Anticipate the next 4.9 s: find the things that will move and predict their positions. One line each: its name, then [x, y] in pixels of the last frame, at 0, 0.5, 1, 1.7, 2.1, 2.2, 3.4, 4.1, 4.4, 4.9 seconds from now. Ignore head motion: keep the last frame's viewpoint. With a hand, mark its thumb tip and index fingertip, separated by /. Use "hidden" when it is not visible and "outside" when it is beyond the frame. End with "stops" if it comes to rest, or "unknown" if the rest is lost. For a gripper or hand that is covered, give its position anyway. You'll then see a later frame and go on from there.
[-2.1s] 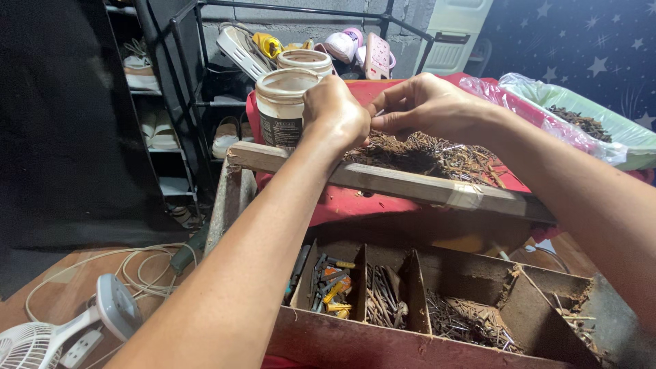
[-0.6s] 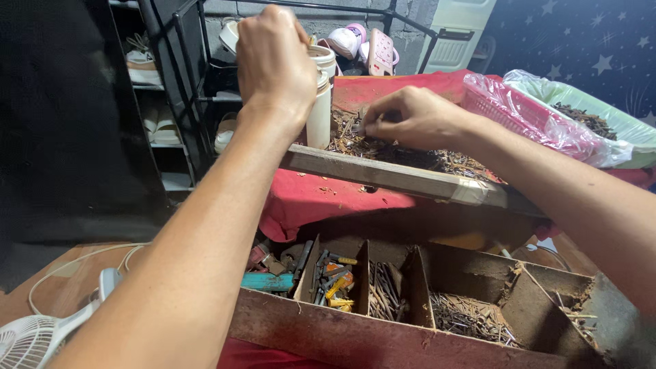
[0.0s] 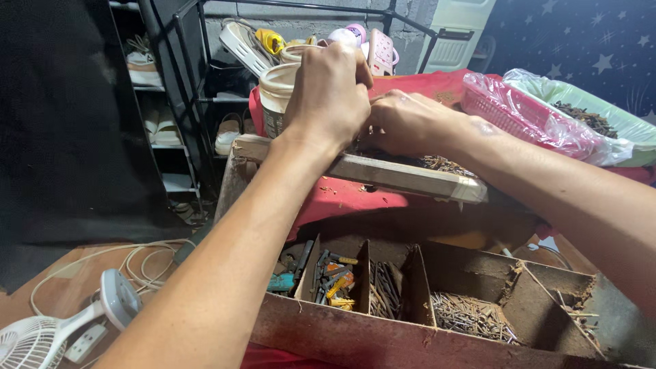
left hand: [354, 81]/[369, 80] [356, 117]/[370, 113] [356, 118]/[364, 118] [367, 94]/[365, 86] [358, 69]/[363, 63] [329, 45]/[331, 40] [349, 68]/[343, 55] [282, 57]/[292, 53] [289, 66]/[298, 63] [282, 68]/[296, 61]
right hand: [369, 142]/[364, 133] [374, 146]/[363, 131] [377, 144]/[366, 134] [375, 109]/[374, 104] [379, 103]/[375, 101] [386, 116]/[373, 103] [363, 55]/[352, 60] [353, 102]/[349, 95] [334, 88]/[325, 67] [350, 136]/[357, 131]

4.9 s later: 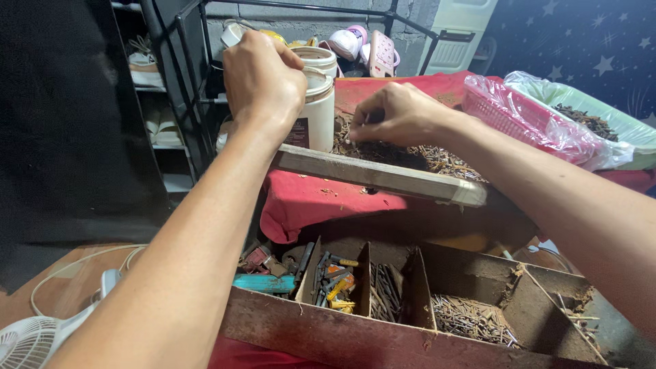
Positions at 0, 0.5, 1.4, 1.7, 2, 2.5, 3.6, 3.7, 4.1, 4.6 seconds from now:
left hand: [284, 70]/[298, 64] [294, 66]/[309, 67] [298, 67]/[311, 70] [298, 68]/[311, 70] [297, 67]/[310, 68] [353, 75]/[352, 64] [288, 51]/[286, 59] [290, 47]/[286, 57] [290, 54]/[292, 60] [290, 54]/[294, 59]
right hand: [351, 138]/[358, 133] [361, 157]/[355, 148] [355, 156]/[365, 154] [358, 146]/[364, 141] [359, 154]/[362, 145] [359, 79]/[358, 90] [358, 163]/[348, 157] [359, 165]/[350, 160] [360, 141]/[360, 133] [345, 150]/[331, 144]

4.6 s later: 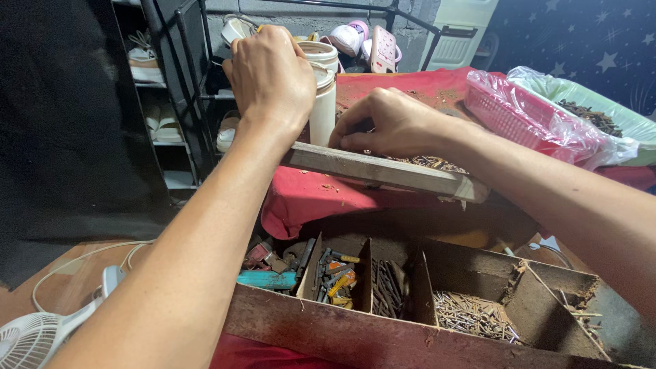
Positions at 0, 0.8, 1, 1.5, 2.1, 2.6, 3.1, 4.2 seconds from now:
left hand: [290, 48]/[295, 53] [305, 46]/[314, 52] [324, 52]/[336, 57] [334, 61]/[346, 72] [343, 73]/[349, 79] [338, 73]/[348, 80] [343, 73]/[361, 79] [366, 127]/[374, 114]
right hand: [346, 145]/[332, 140] [387, 95]/[383, 95] [472, 76]/[471, 78] [594, 83]/[596, 79] [369, 110]/[360, 100] [365, 122]/[363, 113] [428, 124]/[417, 115] [434, 119]/[434, 110]

